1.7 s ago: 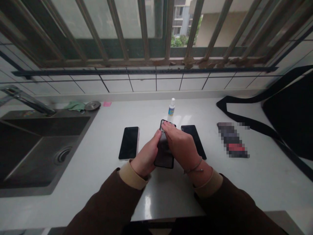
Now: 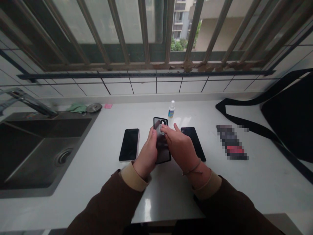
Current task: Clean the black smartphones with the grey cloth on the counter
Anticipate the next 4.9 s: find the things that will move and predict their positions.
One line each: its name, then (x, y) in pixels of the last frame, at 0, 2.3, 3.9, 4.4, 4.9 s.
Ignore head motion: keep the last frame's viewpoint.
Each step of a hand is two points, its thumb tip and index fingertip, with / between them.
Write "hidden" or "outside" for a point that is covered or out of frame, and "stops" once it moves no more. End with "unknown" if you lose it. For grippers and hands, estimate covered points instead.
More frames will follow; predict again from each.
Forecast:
translucent black phone case: (162, 141) (157, 131) hidden (162, 161) (163, 161)
grey cleaning cloth: (161, 130) (160, 139) (163, 132) (159, 131) (149, 135)
right hand: (168, 134)/(159, 130) (161, 135)/(157, 136) (166, 139)/(157, 128) (164, 135)/(156, 129) (157, 144)/(145, 138)

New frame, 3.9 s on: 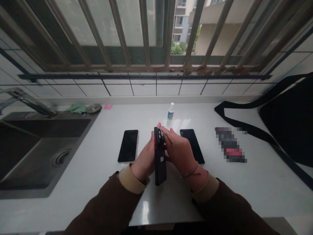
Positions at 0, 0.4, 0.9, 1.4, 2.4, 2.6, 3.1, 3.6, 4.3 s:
translucent black phone case: hidden (161, 162) (161, 163) (132, 139) (141, 138) (144, 138) (141, 130) (156, 140) (167, 153)
grey cleaning cloth: (162, 134) (159, 133) (149, 137) (143, 155) (157, 143) (156, 145) (160, 141) (165, 133) (167, 125)
right hand: (165, 141)/(157, 130) (163, 137)/(156, 131) (156, 145)/(145, 139) (151, 161)/(139, 164) (154, 140)/(153, 146) (153, 142)/(153, 147) (160, 137)/(156, 140) (165, 134)/(160, 133) (173, 130)/(165, 124)

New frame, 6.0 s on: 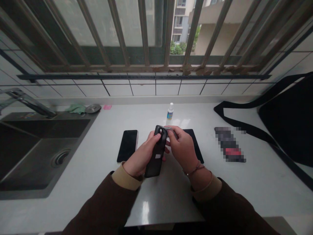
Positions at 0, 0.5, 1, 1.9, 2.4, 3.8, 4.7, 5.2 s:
translucent black phone case: (156, 152) (152, 151) (155, 153) (150, 149) (157, 151) (157, 162) stops
grey cleaning cloth: (168, 131) (157, 133) (165, 129) (162, 141) (169, 134) (184, 128) (159, 130) (152, 138)
black smartphone with barcode sticker: (194, 144) (194, 144) (194, 144) (194, 144) (194, 144) (192, 147) (162, 144) (150, 139)
left hand: (163, 135)/(165, 135) (154, 128)/(160, 137) (162, 136)/(161, 135) (156, 134)/(149, 128) (162, 147)/(158, 132) (189, 166)/(186, 148) (155, 130)/(169, 128) (147, 128)/(163, 126)
right hand: (169, 130)/(164, 129) (164, 137)/(154, 136) (168, 130)/(162, 127) (164, 138)/(162, 144) (172, 130)/(170, 134) (187, 123)/(185, 126) (164, 137)/(155, 132) (160, 143)/(149, 139)

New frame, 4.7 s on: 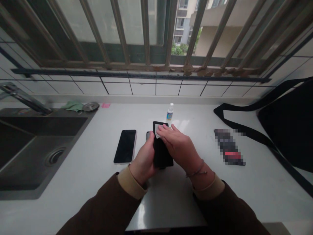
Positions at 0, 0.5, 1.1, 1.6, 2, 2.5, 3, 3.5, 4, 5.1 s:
grey cleaning cloth: (158, 131) (151, 139) (146, 145) (154, 136) (154, 135) (151, 138) (159, 128) (147, 144) (172, 130) (164, 127)
black smartphone with barcode sticker: (162, 146) (152, 140) (147, 139) (153, 143) (154, 145) (143, 134) (161, 150) (133, 133) (137, 133) (159, 149)
left hand: (154, 131)/(169, 129) (146, 128)/(162, 127) (139, 129)/(154, 126) (145, 127)/(160, 126) (145, 132)/(160, 129) (133, 128)/(148, 121) (155, 131)/(168, 129) (118, 129)/(136, 121) (122, 126)/(141, 119) (156, 133)/(163, 135)
right hand: (163, 138)/(155, 133) (159, 145)/(148, 140) (154, 152)/(142, 150) (161, 142)/(149, 138) (162, 141)/(152, 137) (158, 144)/(148, 140) (165, 137)/(156, 129) (154, 155)/(144, 156) (176, 128)/(171, 124) (167, 133)/(161, 124)

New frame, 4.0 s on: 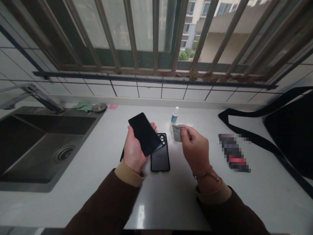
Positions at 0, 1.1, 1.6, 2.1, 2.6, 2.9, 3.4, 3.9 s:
grey cleaning cloth: (178, 133) (170, 129) (165, 131) (173, 135) (156, 142) (152, 143) (159, 136) (161, 135)
black smartphone with barcode sticker: (145, 134) (164, 150) (158, 151) (158, 151) (154, 147) (152, 145) (161, 153) (160, 149)
left hand: (130, 126)/(147, 121) (161, 135)/(168, 137) (161, 130)/(170, 137) (159, 129)/(172, 136) (149, 129)/(162, 131) (147, 128)/(160, 130) (155, 130)/(169, 132) (152, 129)/(168, 130)
right hand: (181, 130)/(177, 127) (173, 135)/(167, 126) (169, 138)/(162, 129) (174, 133)/(168, 129) (161, 148)/(151, 145) (160, 150)/(150, 147) (164, 145)/(154, 137) (166, 141)/(158, 135)

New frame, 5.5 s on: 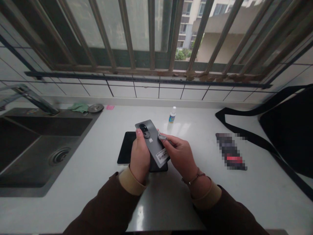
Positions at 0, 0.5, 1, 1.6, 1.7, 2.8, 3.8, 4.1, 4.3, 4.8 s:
grey cleaning cloth: (162, 138) (165, 136) (167, 135) (174, 130) (174, 132) (161, 138) (152, 152) (154, 155) (155, 156) (172, 137)
black smartphone with barcode sticker: (153, 143) (156, 141) (163, 154) (161, 154) (160, 150) hidden (122, 133) (144, 136) (153, 133) (164, 155)
left hand: (138, 130)/(151, 130) (144, 128)/(166, 130) (156, 132)/(177, 149) (156, 131)/(178, 147) (153, 129)/(176, 142) unknown
right hand: (163, 140)/(158, 135) (165, 139)/(162, 133) (170, 134)/(165, 133) (175, 130)/(169, 130) (174, 130)/(169, 131) (161, 140)/(157, 138) (157, 148)/(153, 148) (159, 151)/(154, 151) (159, 151)/(151, 148) (175, 137)/(170, 134)

